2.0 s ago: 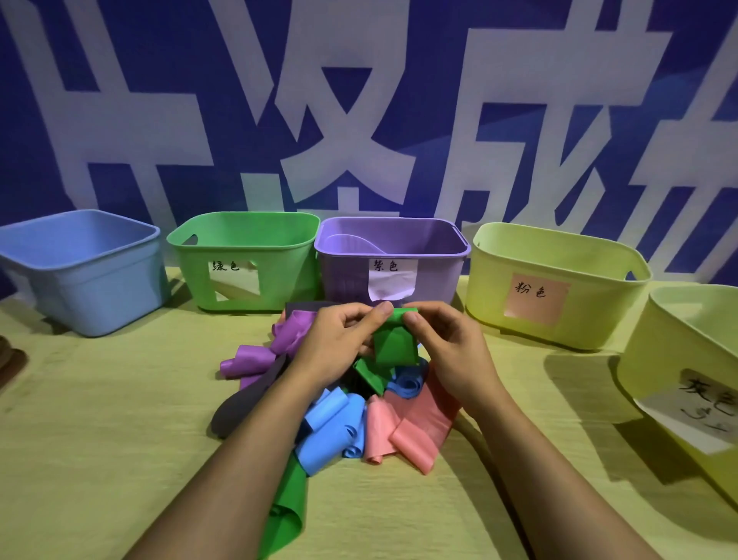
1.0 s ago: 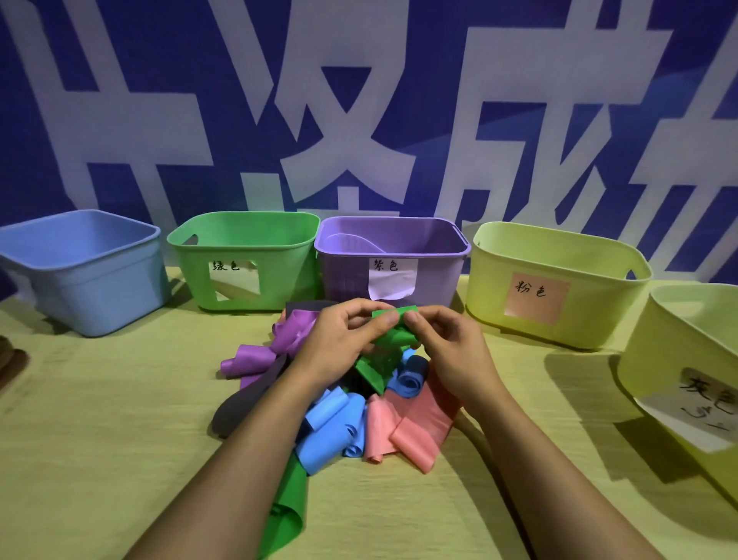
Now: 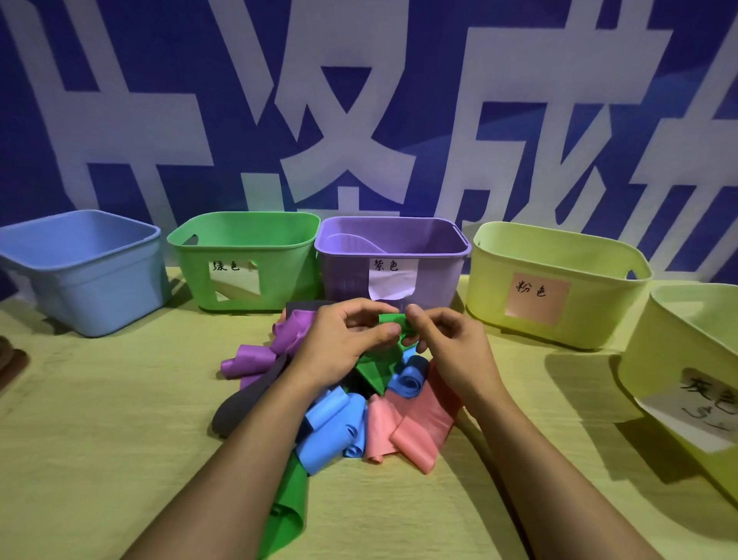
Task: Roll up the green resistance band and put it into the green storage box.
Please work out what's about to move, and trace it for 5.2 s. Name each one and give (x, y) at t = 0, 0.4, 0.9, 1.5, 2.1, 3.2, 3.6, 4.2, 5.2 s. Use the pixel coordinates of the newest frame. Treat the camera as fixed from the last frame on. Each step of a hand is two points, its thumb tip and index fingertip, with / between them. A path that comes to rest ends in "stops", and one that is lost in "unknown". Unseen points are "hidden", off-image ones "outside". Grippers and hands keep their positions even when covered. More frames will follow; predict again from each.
green resistance band: (394, 322) (395, 322) (393, 307) (390, 298) (291, 216) hidden hidden hidden hidden
green resistance band: (377, 367) (377, 367) (377, 367) (377, 367) (377, 367) (377, 367) (385, 359) (400, 352) (430, 296)
left hand: (397, 331)/(397, 312) (397, 339)/(396, 312) (391, 318)/(382, 296) (389, 306)/(392, 297) (303, 211)/(287, 211) (333, 220)/(324, 222) (394, 347)/(367, 344) (392, 325)/(378, 321) (411, 240)/(407, 251)
right hand: (410, 309)/(406, 325) (400, 321)/(405, 320) (400, 327)/(401, 313) (394, 319)/(401, 307) (394, 320)/(382, 319) (413, 310)/(399, 316) (420, 314)/(414, 321) (374, 364)/(390, 346) (386, 310)/(392, 290)

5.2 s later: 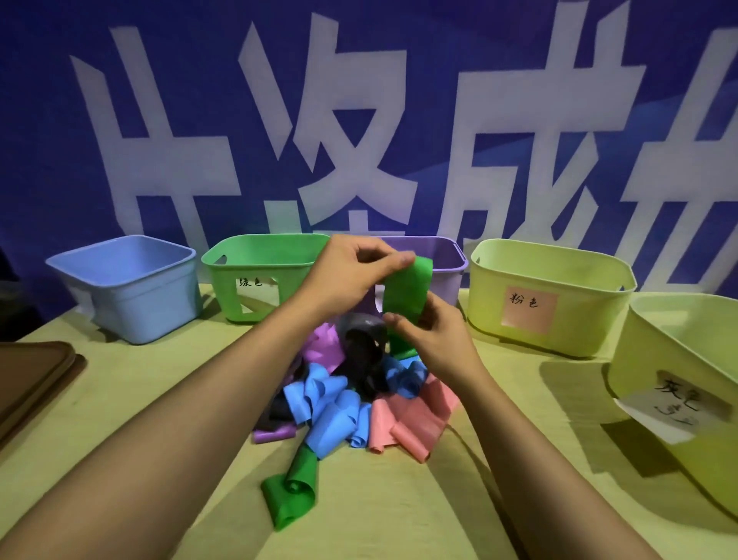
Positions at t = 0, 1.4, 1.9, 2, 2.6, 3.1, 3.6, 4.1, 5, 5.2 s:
green resistance band: (405, 300) (390, 341) (387, 345) (391, 346) (394, 335) (399, 383) (405, 337) (392, 349) (399, 384) (397, 391)
left hand: (404, 257)/(402, 266) (292, 295)/(294, 305) (419, 250)/(419, 223) (421, 234)/(422, 233) (387, 158)/(386, 165) (385, 246)/(386, 250) (399, 191)/(401, 196) (378, 188)/(375, 184) (392, 269)/(392, 262) (394, 282)/(395, 274)
right hand: (386, 318)/(391, 301) (484, 322)/(482, 338) (401, 254)/(423, 212) (405, 253)/(425, 205) (406, 418)/(409, 417) (416, 457)/(425, 465) (406, 444)/(430, 415) (407, 477)/(417, 480) (425, 364)/(441, 376) (420, 299)/(414, 300)

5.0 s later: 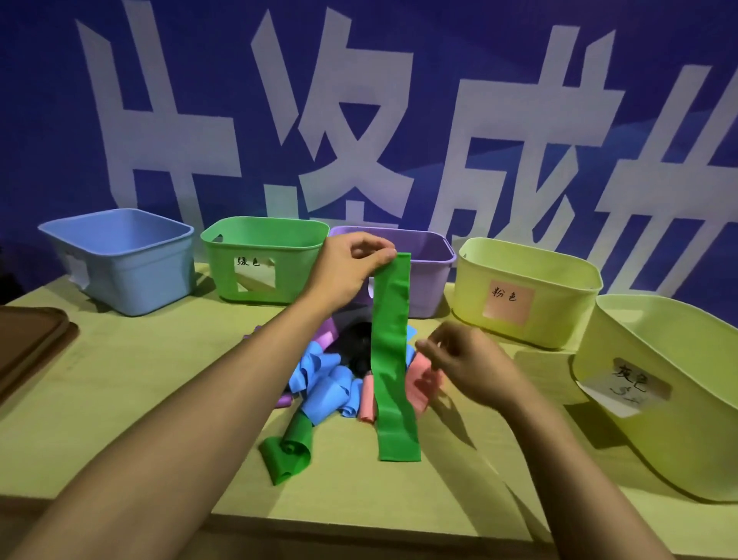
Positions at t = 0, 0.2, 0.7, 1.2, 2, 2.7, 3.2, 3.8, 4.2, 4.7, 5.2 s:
green resistance band: (392, 358) (390, 367) (388, 378) (387, 381) (388, 380) (387, 382) (388, 384) (382, 380) (382, 380) (383, 376) (382, 369)
left hand: (389, 256)/(390, 249) (391, 269)/(392, 261) (387, 296)/(386, 281) (386, 295)/(384, 285) (383, 301)/(383, 289) (379, 296)/(381, 295) (383, 310)/(383, 298) (380, 300)/(380, 299) (383, 309)/(383, 301) (382, 314)/(379, 301) (376, 301)/(377, 300)
right hand: (415, 343)/(428, 355) (413, 285)/(408, 286) (402, 286)/(395, 296) (396, 295)/(393, 295) (402, 290)/(396, 305) (395, 305)/(394, 299) (397, 297)/(391, 313) (389, 306)/(387, 300) (393, 302)/(390, 301) (391, 305)/(389, 306) (390, 307)/(389, 305)

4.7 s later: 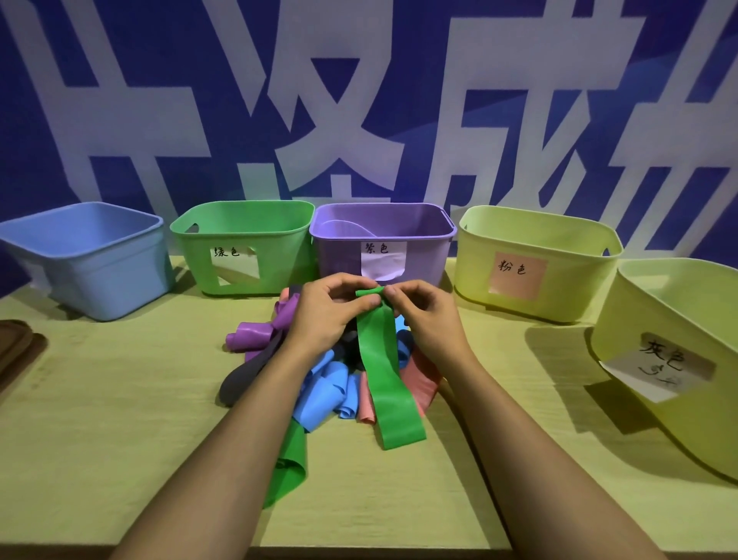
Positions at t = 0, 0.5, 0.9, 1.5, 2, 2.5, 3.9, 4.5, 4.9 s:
green resistance band: (383, 369) (382, 362) (380, 359) (385, 355) (386, 348) (380, 340) (384, 323) (391, 320) (390, 314)
left hand: (377, 301)/(374, 286) (369, 287)/(371, 286) (378, 300)/(375, 285) (374, 290)/(377, 292) (377, 303)/(377, 289) (376, 292)/(375, 284) (376, 289)/(377, 298) (384, 309)/(380, 292) (385, 310)/(381, 288)
right hand: (387, 290)/(384, 292) (386, 293)/(384, 291) (391, 284)/(387, 299) (386, 298)/(386, 291) (395, 283)/(387, 308) (385, 300)/(383, 299) (386, 302)/(384, 289) (396, 282)/(392, 310) (394, 288)/(389, 305)

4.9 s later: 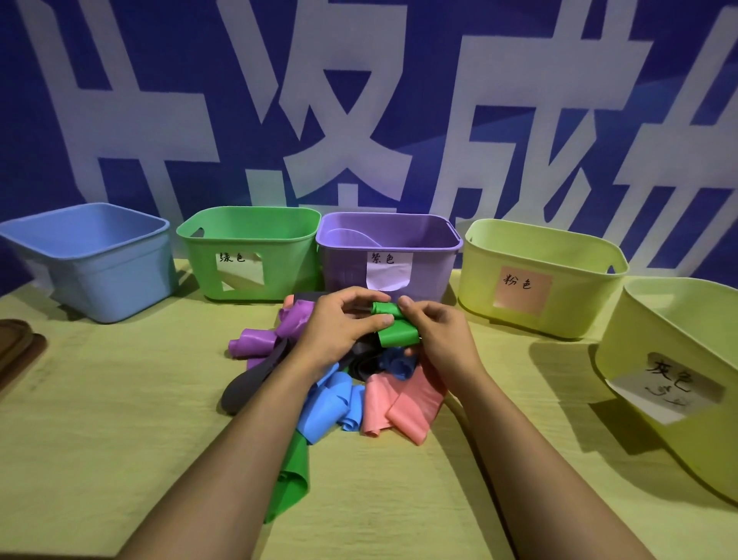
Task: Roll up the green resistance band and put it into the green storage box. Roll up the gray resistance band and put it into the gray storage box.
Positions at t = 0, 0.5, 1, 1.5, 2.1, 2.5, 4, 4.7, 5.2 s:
green resistance band: (395, 326) (391, 318) (394, 315) (387, 309) (391, 299) (380, 286) hidden hidden hidden
gray resistance band: hidden hidden hidden hidden hidden (360, 326) (360, 326) (371, 308) (395, 277)
left hand: (391, 321)/(387, 299) (386, 300)/(386, 307) (392, 328)/(391, 305) (393, 316)/(389, 300) (388, 306)/(380, 286) (383, 291)/(382, 285) (352, 264)/(349, 258) (359, 288)/(367, 287) (360, 237)/(370, 237)
right hand: (400, 299)/(394, 316) (397, 307)/(395, 297) (405, 294)/(396, 315) (398, 301)/(392, 316) (396, 306)/(390, 298) (393, 295)/(377, 286) (389, 313)/(396, 304) (382, 318)/(384, 308) (371, 321)/(381, 303)

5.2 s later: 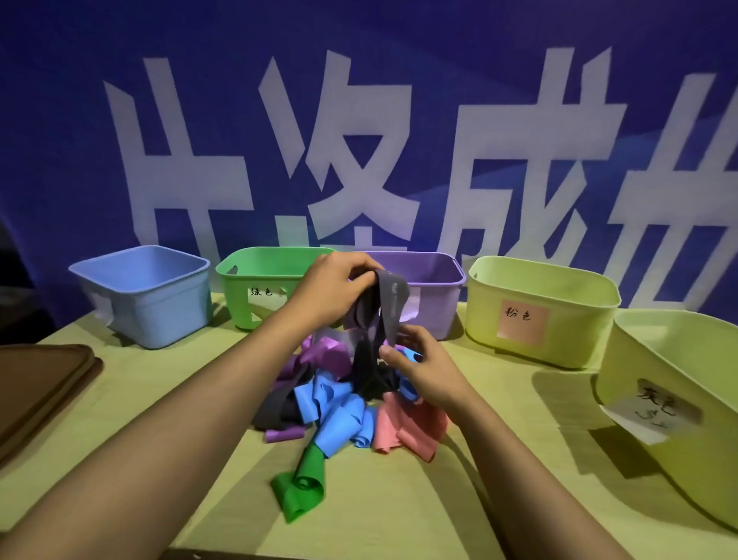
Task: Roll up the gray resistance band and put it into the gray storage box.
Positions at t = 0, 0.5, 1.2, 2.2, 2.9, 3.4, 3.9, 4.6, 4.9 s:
gray resistance band: (386, 306) (365, 308) (374, 374) (375, 428) (369, 399) (368, 376) stops
left hand: (372, 275)/(380, 274) (351, 234)/(361, 232) (374, 286)/(400, 254) (393, 235)/(393, 233) (390, 309)/(394, 303) (386, 323)/(389, 317) (377, 322)/(382, 318) (379, 325)/(380, 322) (381, 332)/(381, 320)
right hand: (381, 348)/(391, 332) (387, 354)/(388, 328) (421, 261)/(407, 240) (389, 358)/(379, 361) (412, 305)/(399, 314) (394, 314)/(390, 328) (391, 325)/(390, 320) (390, 333)/(389, 322) (392, 327)/(390, 320)

